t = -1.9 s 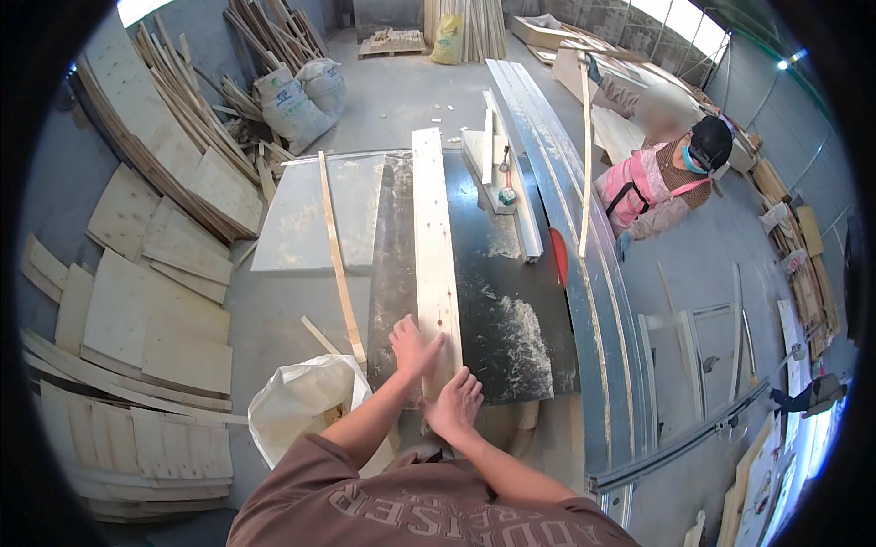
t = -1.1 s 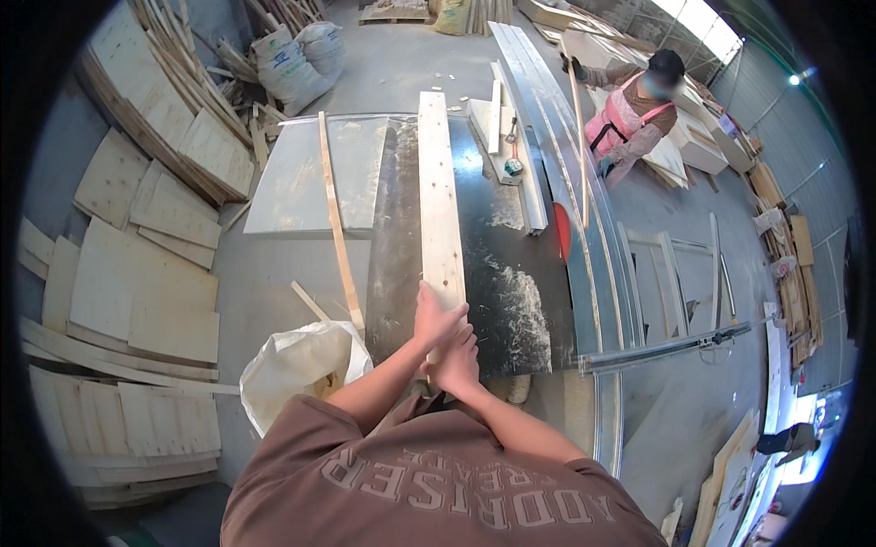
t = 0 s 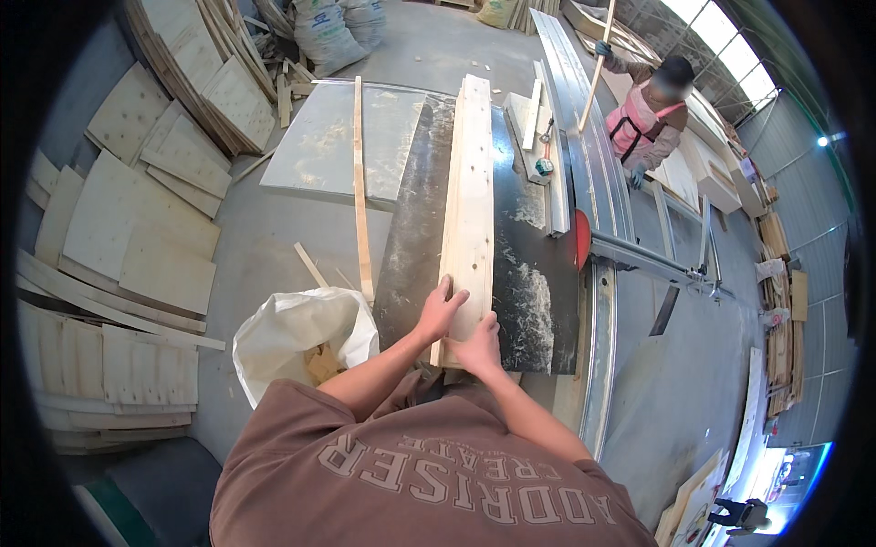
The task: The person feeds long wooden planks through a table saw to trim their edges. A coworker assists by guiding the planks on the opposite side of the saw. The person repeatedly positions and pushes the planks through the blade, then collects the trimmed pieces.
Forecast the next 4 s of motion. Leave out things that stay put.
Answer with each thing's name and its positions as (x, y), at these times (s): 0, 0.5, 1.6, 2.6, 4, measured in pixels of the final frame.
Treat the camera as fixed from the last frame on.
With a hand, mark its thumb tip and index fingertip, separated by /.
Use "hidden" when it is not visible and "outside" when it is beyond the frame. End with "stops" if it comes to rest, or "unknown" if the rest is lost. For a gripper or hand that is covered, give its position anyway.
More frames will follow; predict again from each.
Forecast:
bundle of pale wooden planks: (472, 208) (481, 209) (647, 209) (659, 218) (677, 200)
bundle of pale wooden planks: hidden hidden (469, 205) (469, 205) (496, 207)
left hand: (465, 294)/(447, 277) (469, 292)/(448, 271) (573, 326)/(568, 289) (458, 314)/(425, 285) (493, 271)/(482, 272)
right hand: (445, 342)/(492, 312) (454, 344)/(505, 310) (544, 363)/(580, 344) (625, 272)/(647, 275) (486, 319)/(516, 293)

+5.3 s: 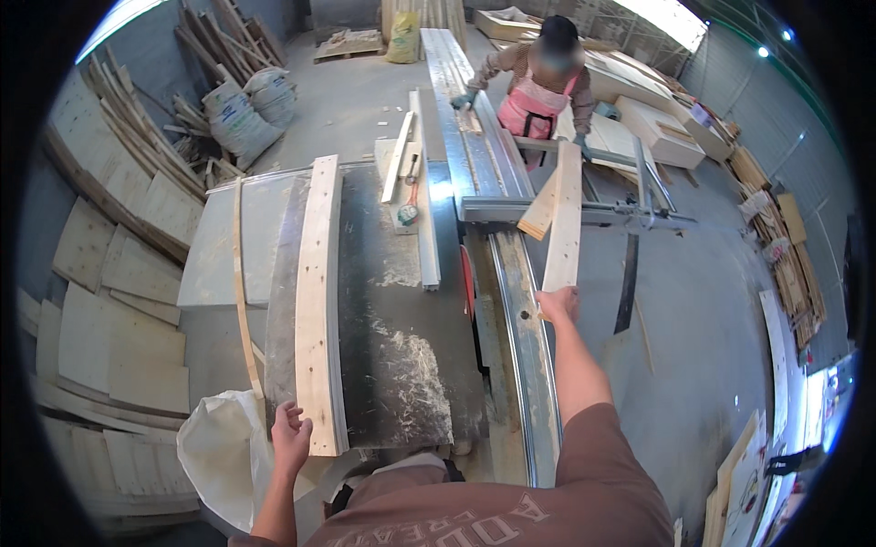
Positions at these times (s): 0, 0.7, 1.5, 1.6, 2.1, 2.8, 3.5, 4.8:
bundle of pale wooden planks: (564, 223) (553, 217) (479, 197) stops
left hand: (307, 421)/(293, 403) (306, 433)/(281, 418) (342, 433)/(300, 394) (342, 434)/(300, 393) (336, 440)/(303, 389) (336, 428)/(311, 393) (333, 420)/(314, 399) (335, 421)/(316, 401)
right hand: (542, 296)/(577, 292) (531, 279)/(565, 280) (413, 443)/(416, 427) (411, 444)/(415, 427) (392, 443)/(406, 423) (343, 440)/(342, 419) (343, 440)/(340, 432) (342, 441)/(341, 431)

